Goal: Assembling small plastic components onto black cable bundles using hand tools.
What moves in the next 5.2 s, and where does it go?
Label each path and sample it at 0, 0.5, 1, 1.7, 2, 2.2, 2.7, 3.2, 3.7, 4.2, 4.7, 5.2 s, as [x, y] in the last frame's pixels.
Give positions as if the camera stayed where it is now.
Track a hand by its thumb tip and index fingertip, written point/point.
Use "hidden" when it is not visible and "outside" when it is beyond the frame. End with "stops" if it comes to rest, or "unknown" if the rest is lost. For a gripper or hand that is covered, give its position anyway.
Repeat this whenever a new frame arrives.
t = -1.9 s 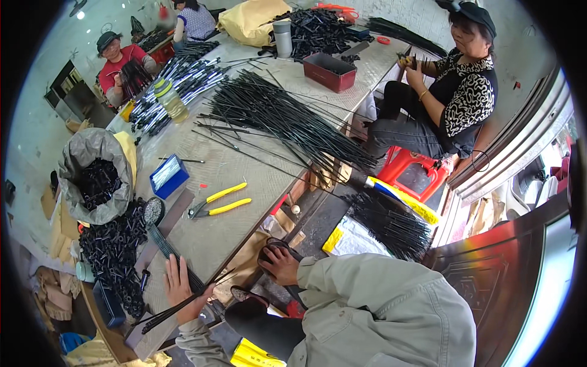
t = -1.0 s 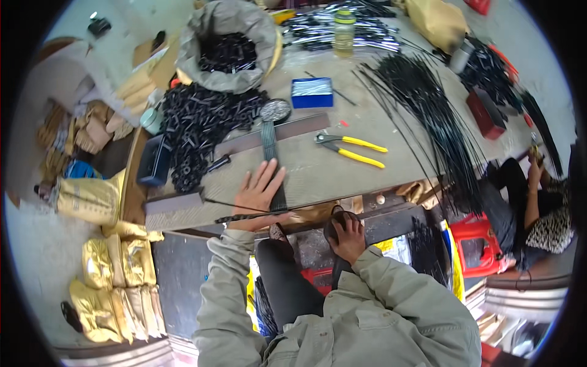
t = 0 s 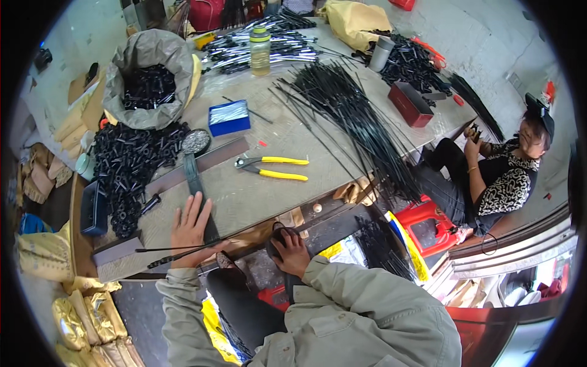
right hand: [275, 258]/[273, 239] [283, 256]/[281, 241] [225, 111]/[227, 111] [237, 113]/[236, 111] [242, 107]/[242, 108] [232, 114]/[232, 114] [227, 115]/[228, 114] [213, 131]/[213, 129] [219, 139]/[218, 139] [234, 106]/[233, 108] [213, 148]/[210, 149] [211, 146]/[207, 148]

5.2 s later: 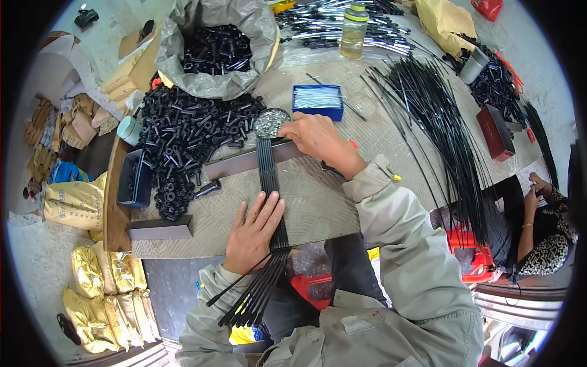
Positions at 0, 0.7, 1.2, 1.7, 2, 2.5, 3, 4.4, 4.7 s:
right hand: [291, 132]/[286, 133] [290, 131]/[285, 133] [284, 133]/[283, 132] [301, 131]/[300, 127] [295, 129]/[294, 128] [314, 95]/[314, 94] [308, 93]/[312, 90] [317, 93]/[317, 93] [314, 93]/[314, 93]

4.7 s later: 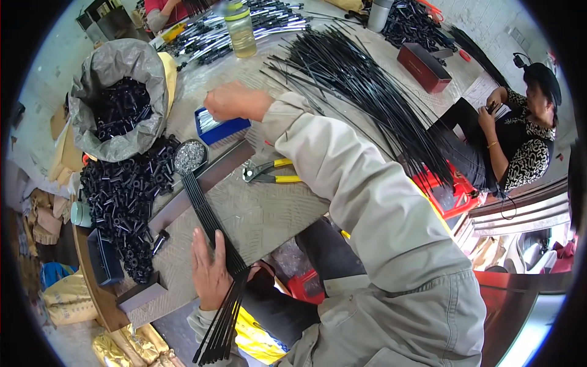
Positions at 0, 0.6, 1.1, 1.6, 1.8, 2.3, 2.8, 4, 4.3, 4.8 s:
bundle of thin black ribs: [235, 263] [237, 264] [237, 264] [237, 264] [238, 264] [244, 274] [244, 274] [245, 273] [245, 271] [240, 263]
thin metal wire pin: hidden hidden [189, 115] [183, 149] [195, 171] [201, 177] [198, 178] [195, 176] [197, 174] hidden
right hand: [219, 113]/[219, 113] [220, 112]/[214, 106] [198, 111]/[199, 110] [195, 145]/[193, 143] [204, 162]/[202, 162] [214, 164]/[210, 168] [212, 163]/[210, 169] [208, 169]/[202, 168] [214, 163]/[213, 162] [212, 122]/[211, 122]

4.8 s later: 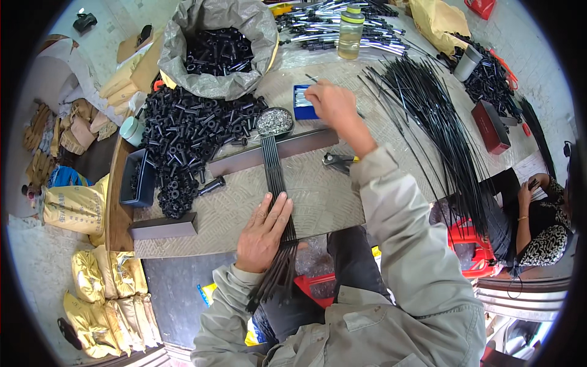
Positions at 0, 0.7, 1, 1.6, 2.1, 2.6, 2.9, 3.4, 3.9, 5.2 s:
bundle of thin black ribs: [286, 231] [284, 230] [284, 232] [283, 232] [287, 248] [281, 263] [278, 261] [273, 251] [276, 255] [282, 259]
thin metal wire pin: hidden hidden hidden hidden [313, 268] [303, 261] [293, 263] [286, 266] [279, 269] [275, 274]
left hand: [303, 244]/[288, 202] [297, 241]/[286, 203] [297, 246]/[284, 202] [295, 252]/[280, 201] [287, 248]/[291, 216] [292, 267]/[302, 244] [290, 264]/[296, 239] [269, 260]/[267, 242] [301, 272]/[298, 237] [296, 279]/[289, 239]
right hand: [307, 99]/[305, 98] [313, 99]/[314, 94] [314, 94]/[315, 94] [347, 180]/[353, 159] [343, 264]/[330, 267] [331, 254]/[316, 261] [331, 255]/[311, 261] [324, 279]/[323, 270] [335, 256]/[317, 259] [315, 261]/[288, 261]

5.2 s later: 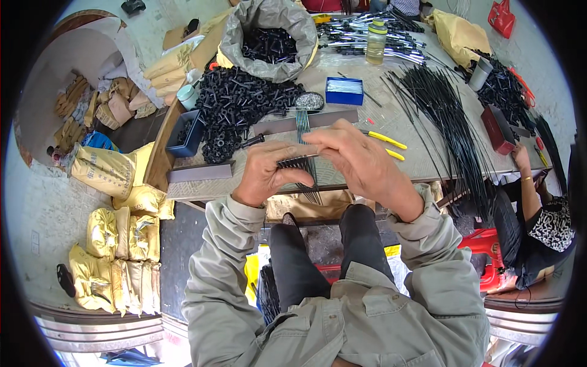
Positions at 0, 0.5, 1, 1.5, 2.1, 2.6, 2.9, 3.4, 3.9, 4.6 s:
bundle of thin black ribs: [305, 167] [310, 143] [320, 187] [380, 271] [312, 222] [309, 230] [313, 243] [330, 258] [319, 261] [321, 259]
thin metal wire pin: hidden hidden hidden hidden hidden hidden hidden [318, 230] [304, 220] hidden
thin metal wire pin: hidden hidden hidden hidden hidden hidden hidden [315, 230] [303, 215] hidden
thin metal wire pin: [299, 158] [277, 167] [303, 232] hidden hidden hidden hidden hidden hidden hidden
left hand: [312, 188]/[312, 151] [314, 185]/[314, 162] [317, 195]/[325, 167] [345, 247]/[337, 232] [309, 249]/[312, 236] [330, 266]/[333, 259] [320, 248]/[327, 244] [322, 231]/[337, 239] [312, 219]/[326, 222] [317, 215]/[326, 223]
right hand: [328, 159]/[310, 138] [307, 179]/[289, 157] [332, 231]/[323, 220] [522, 339]/[520, 340] [339, 280]/[334, 277] [326, 264]/[322, 264] [331, 276]/[327, 269] [329, 188]/[311, 193] [251, 143]/[250, 138] [273, 121]/[270, 116]

